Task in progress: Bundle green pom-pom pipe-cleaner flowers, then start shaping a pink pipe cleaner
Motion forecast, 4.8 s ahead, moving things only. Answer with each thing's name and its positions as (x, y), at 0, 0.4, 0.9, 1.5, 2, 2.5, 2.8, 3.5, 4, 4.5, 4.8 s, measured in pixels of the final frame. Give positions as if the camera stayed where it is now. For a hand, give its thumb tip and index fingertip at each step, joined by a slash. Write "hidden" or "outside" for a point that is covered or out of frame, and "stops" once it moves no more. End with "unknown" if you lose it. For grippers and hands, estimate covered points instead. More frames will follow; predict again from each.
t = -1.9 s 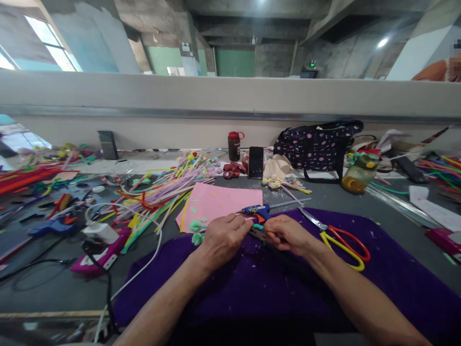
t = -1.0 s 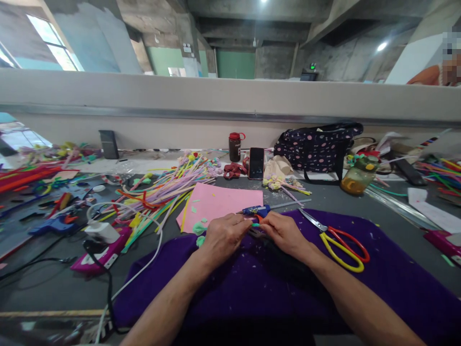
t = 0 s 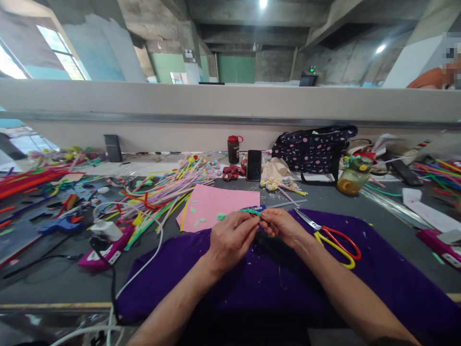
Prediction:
green pom-pom pipe-cleaner flower sprig: (243, 213) (228, 210) (229, 209) (226, 205) (249, 221) (259, 213) (255, 210) (245, 223) (251, 230) (255, 239) (253, 242)
left hand: (255, 228)/(260, 222) (238, 209)/(245, 212) (240, 213)/(246, 216) (237, 212)/(243, 215) (253, 228)/(257, 239) (257, 234)/(260, 244) (257, 233)/(258, 242) (248, 224)/(248, 229) (255, 230)/(256, 232) (238, 214)/(247, 224) (247, 225)/(249, 223)
right hand: (261, 215)/(261, 222) (251, 229)/(254, 236) (246, 241)/(247, 245) (244, 238)/(245, 247) (252, 224)/(251, 228) (259, 214)/(255, 214) (254, 220)/(252, 223) (250, 227)/(250, 228) (254, 219)/(254, 222) (253, 226)/(251, 227) (250, 232)/(247, 234)

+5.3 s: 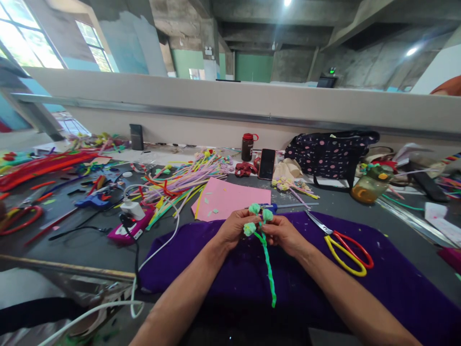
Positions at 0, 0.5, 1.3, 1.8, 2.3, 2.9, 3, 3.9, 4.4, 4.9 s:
green pom-pom pipe-cleaner flower sprig: (263, 237) (266, 232) (266, 229) (268, 225) (263, 222) (262, 225) (262, 225) (272, 206) (274, 205) (276, 206)
left hand: (260, 218)/(261, 219) (263, 231)/(264, 219) (270, 237)/(265, 212) (271, 228)/(271, 234) (267, 227)/(270, 232) (265, 224)/(266, 232) (266, 224)/(266, 232) (267, 223)/(266, 235) (270, 230)/(265, 240) (271, 228)/(270, 240)
right hand: (262, 227)/(260, 229) (268, 221)/(266, 222) (270, 219)/(267, 219) (272, 212)/(268, 213) (266, 216)/(265, 216) (265, 217)/(263, 218) (265, 217)/(264, 218) (269, 214)/(268, 215) (272, 210)/(274, 216) (275, 208)/(277, 213)

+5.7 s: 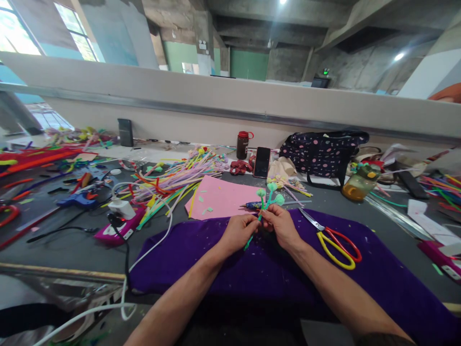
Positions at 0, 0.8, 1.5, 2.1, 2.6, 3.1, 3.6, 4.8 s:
green pom-pom pipe-cleaner flower sprig: (261, 212) (246, 213) (255, 209) (257, 208) (258, 212) (259, 212) (258, 207) (245, 200)
yellow and pink pom-pom flower bunch: (285, 185) (285, 185) (285, 185) (285, 185) (285, 185) (282, 181) (281, 172) (269, 193)
left hand: (259, 223)/(259, 232) (256, 212)/(258, 205) (259, 195)/(267, 197) (261, 195)/(268, 200) (264, 197)/(270, 205) (264, 198)/(271, 206) (260, 196)/(265, 198) (256, 196)/(259, 198)
right hand: (263, 212)/(265, 217) (248, 216)/(250, 220) (290, 185)/(291, 184) (291, 179)/(292, 181) (288, 185)/(290, 185) (289, 181)/(290, 184) (289, 177)/(291, 179) (263, 202)/(265, 209)

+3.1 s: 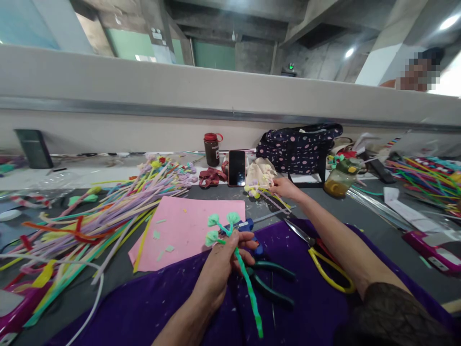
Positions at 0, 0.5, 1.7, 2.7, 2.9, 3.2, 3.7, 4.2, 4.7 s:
green pom-pom pipe-cleaner flower sprig: (237, 253) (234, 243) (213, 240) (198, 240) (198, 240) (200, 241) (241, 197) (260, 192) (263, 189)
yellow and pink pom-pom flower bunch: (264, 190) (260, 181) (248, 220) (222, 222) (222, 223) (221, 223) (256, 190) (263, 187) (268, 182)
left hand: (240, 232)/(252, 237) (236, 229)/(244, 225) (229, 231)/(234, 230) (222, 231)/(221, 222) (223, 232)/(224, 222) (226, 236)/(229, 225) (250, 247)/(247, 228) (256, 256)/(261, 248) (256, 259)/(261, 251)
right hand: (270, 189)/(273, 193) (271, 186)/(273, 188) (240, 237)/(245, 244) (223, 241)/(232, 245) (228, 238)/(233, 240) (232, 239)/(230, 228) (254, 201)/(257, 201) (265, 198)/(271, 193) (274, 190)/(275, 188)

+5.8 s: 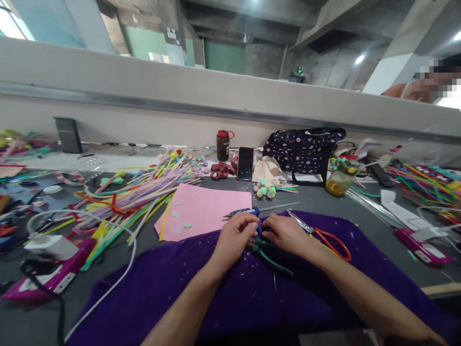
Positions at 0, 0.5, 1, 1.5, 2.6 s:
left hand: (255, 226)/(260, 224) (209, 220)/(211, 218) (215, 227)/(216, 225) (215, 227)/(216, 226) (211, 257)/(211, 242)
right hand: (266, 232)/(265, 228) (264, 237)/(260, 224) (263, 234)/(265, 232) (262, 231)/(265, 233) (268, 236)/(270, 237)

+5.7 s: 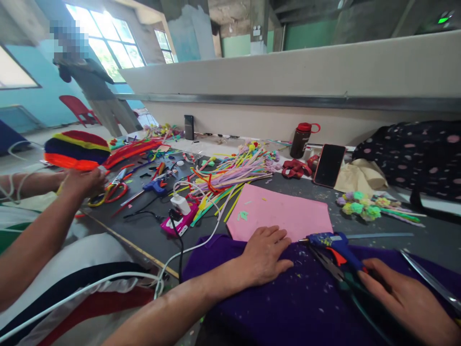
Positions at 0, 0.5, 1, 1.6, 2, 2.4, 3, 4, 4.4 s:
bunch of pale pink and lilac pipe cleaners: (234, 176) (234, 176) (234, 176) (234, 176) (227, 174) (231, 166) (226, 144) (228, 140) (232, 159)
left hand: (293, 268)/(294, 241) (293, 249)/(297, 231) (297, 226)/(300, 213) (291, 224)/(290, 218) stops

